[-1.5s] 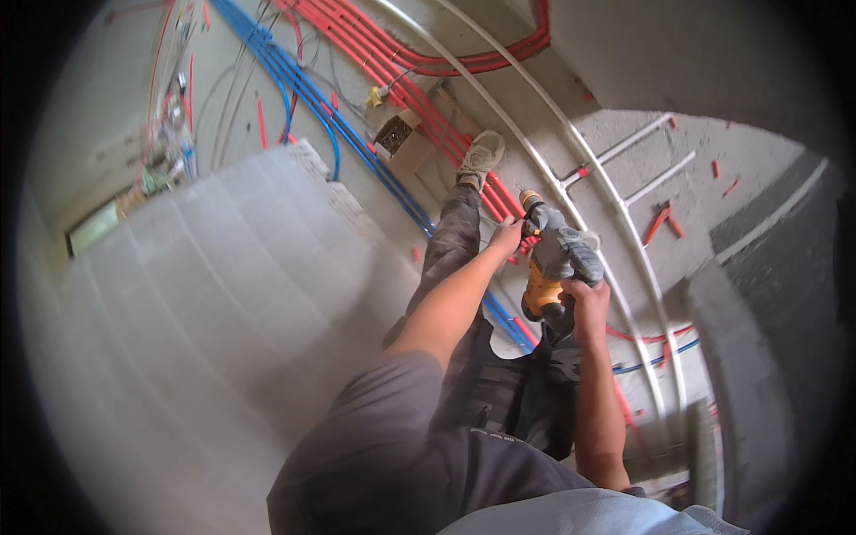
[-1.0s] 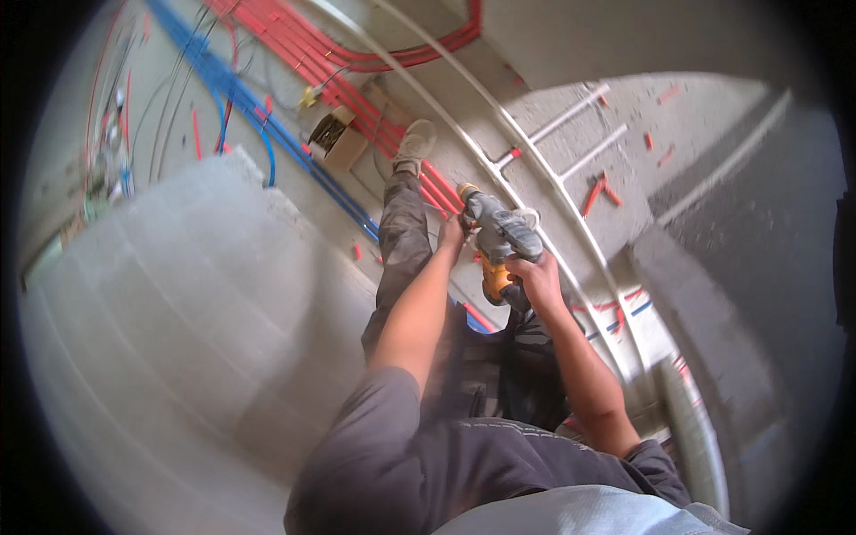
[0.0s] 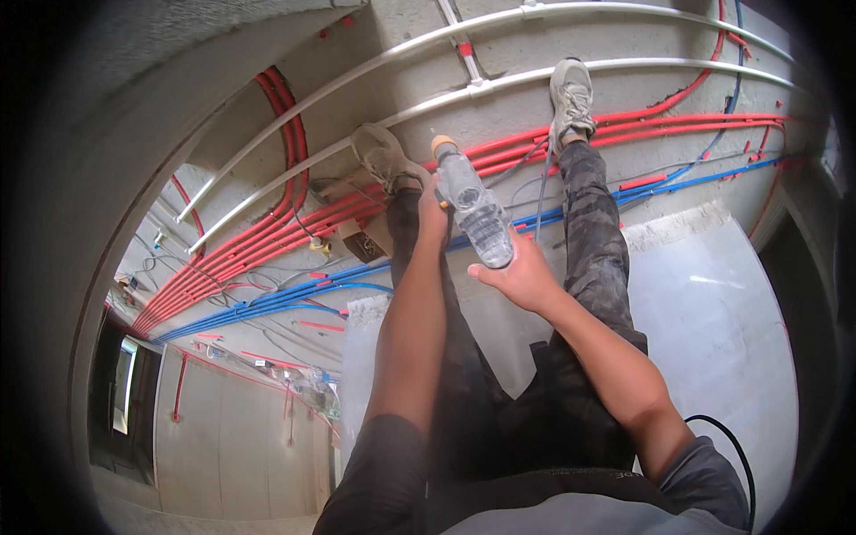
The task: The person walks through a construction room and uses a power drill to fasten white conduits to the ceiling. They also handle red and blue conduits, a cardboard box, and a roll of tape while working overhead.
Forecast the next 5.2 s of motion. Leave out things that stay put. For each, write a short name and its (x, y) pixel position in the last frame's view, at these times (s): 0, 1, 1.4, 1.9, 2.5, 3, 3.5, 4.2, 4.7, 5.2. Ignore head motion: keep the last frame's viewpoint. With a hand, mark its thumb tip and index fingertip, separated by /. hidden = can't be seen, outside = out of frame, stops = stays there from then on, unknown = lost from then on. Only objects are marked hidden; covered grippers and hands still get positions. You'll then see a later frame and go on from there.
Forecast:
grey and orange power drill: (471, 206) (512, 187) (488, 178) (487, 181) (473, 196) (469, 181) (463, 179) (456, 165) (455, 176) (459, 163)
left hand: (438, 172)/(455, 168) (469, 154)/(477, 167) (463, 177)/(471, 170) (426, 171)/(420, 168) (438, 151)/(464, 153) (435, 141)/(461, 142) (439, 146)/(456, 145) (445, 144)/(455, 137) (452, 132)/(462, 126) (455, 122)/(466, 117)
right hand: (478, 264)/(489, 237) (512, 235)/(518, 225) (494, 231)/(498, 211) (495, 233)/(498, 209) (480, 249)/(488, 233) (473, 226)/(481, 214) (466, 223)/(472, 208) (453, 203)/(459, 194) (452, 213)/(457, 205) (451, 194)/(460, 190)

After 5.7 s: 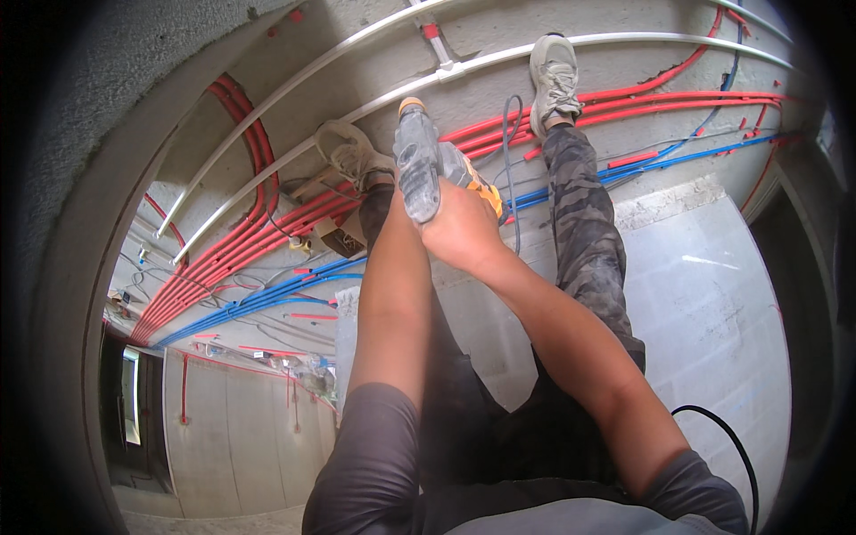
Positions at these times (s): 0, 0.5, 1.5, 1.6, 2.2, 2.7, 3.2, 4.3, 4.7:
grey and orange power drill: (425, 163) (425, 161) (423, 172) (435, 195) (557, 218) (595, 221) (656, 190) (672, 115) (683, 119)
left hand: (425, 116)/(436, 108) (423, 115)/(434, 107) (421, 124)/(431, 118) (429, 138)/(439, 131) (521, 190)/(524, 176) (564, 191)/(563, 177) (609, 166)/(609, 154) (638, 103)/(629, 95) (642, 104)/(636, 96)
right hand: (416, 209)/(430, 199) (418, 207)/(428, 193) (424, 218)/(429, 209) (439, 260)/(448, 246) (613, 311)/(615, 263) (637, 306)/(638, 265) (692, 254)/(692, 234) (711, 168)/(709, 148) (721, 166)/(718, 147)

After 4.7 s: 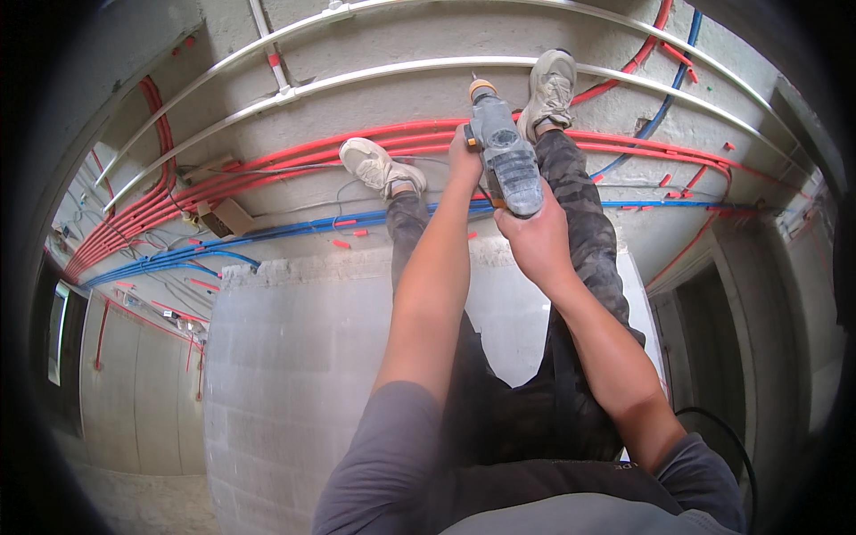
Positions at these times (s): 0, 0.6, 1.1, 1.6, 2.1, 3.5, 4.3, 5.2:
grey and orange power drill: (506, 154) (496, 175) (470, 171) (518, 162) (528, 148) (514, 129) (517, 126) (536, 184)
left hand: (483, 136)/(481, 127) (473, 160)/(471, 153) (453, 150)/(453, 142) (489, 142)/(485, 132) (500, 133)/(495, 121) (507, 121)/(503, 114) (500, 119)/(493, 113) (496, 148)/(494, 146)
right hand: (502, 209)/(512, 186) (498, 235)/(504, 210) (469, 235)/(476, 208) (515, 216)/(524, 197) (534, 197)/(542, 181) (521, 175)/(533, 157) (529, 168)/(538, 149) (537, 232)/(545, 222)

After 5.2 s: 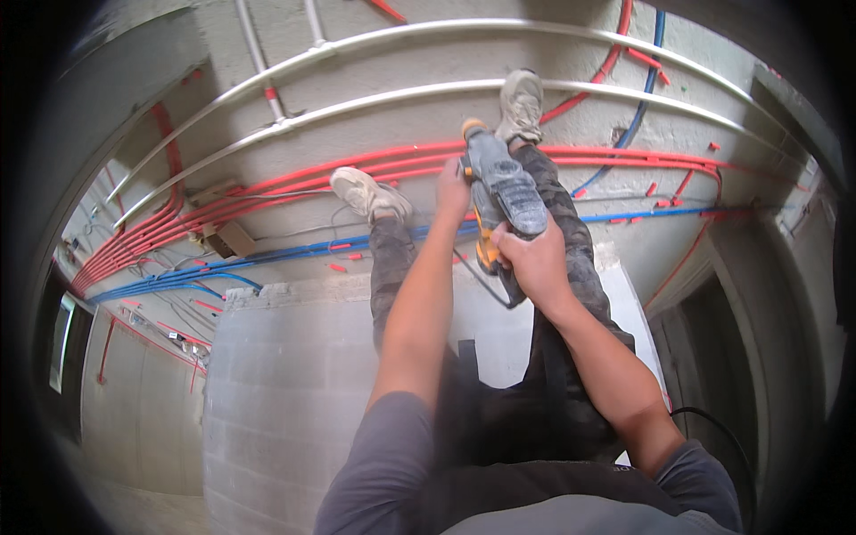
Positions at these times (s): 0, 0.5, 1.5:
grey and orange power drill: (503, 194) (331, 197) (286, 241)
left hand: (470, 166)/(468, 164) (313, 210)/(296, 193) (295, 271)/(289, 274)
right hand: (496, 234)/(505, 225) (328, 189)/(339, 169) (266, 183)/(268, 177)

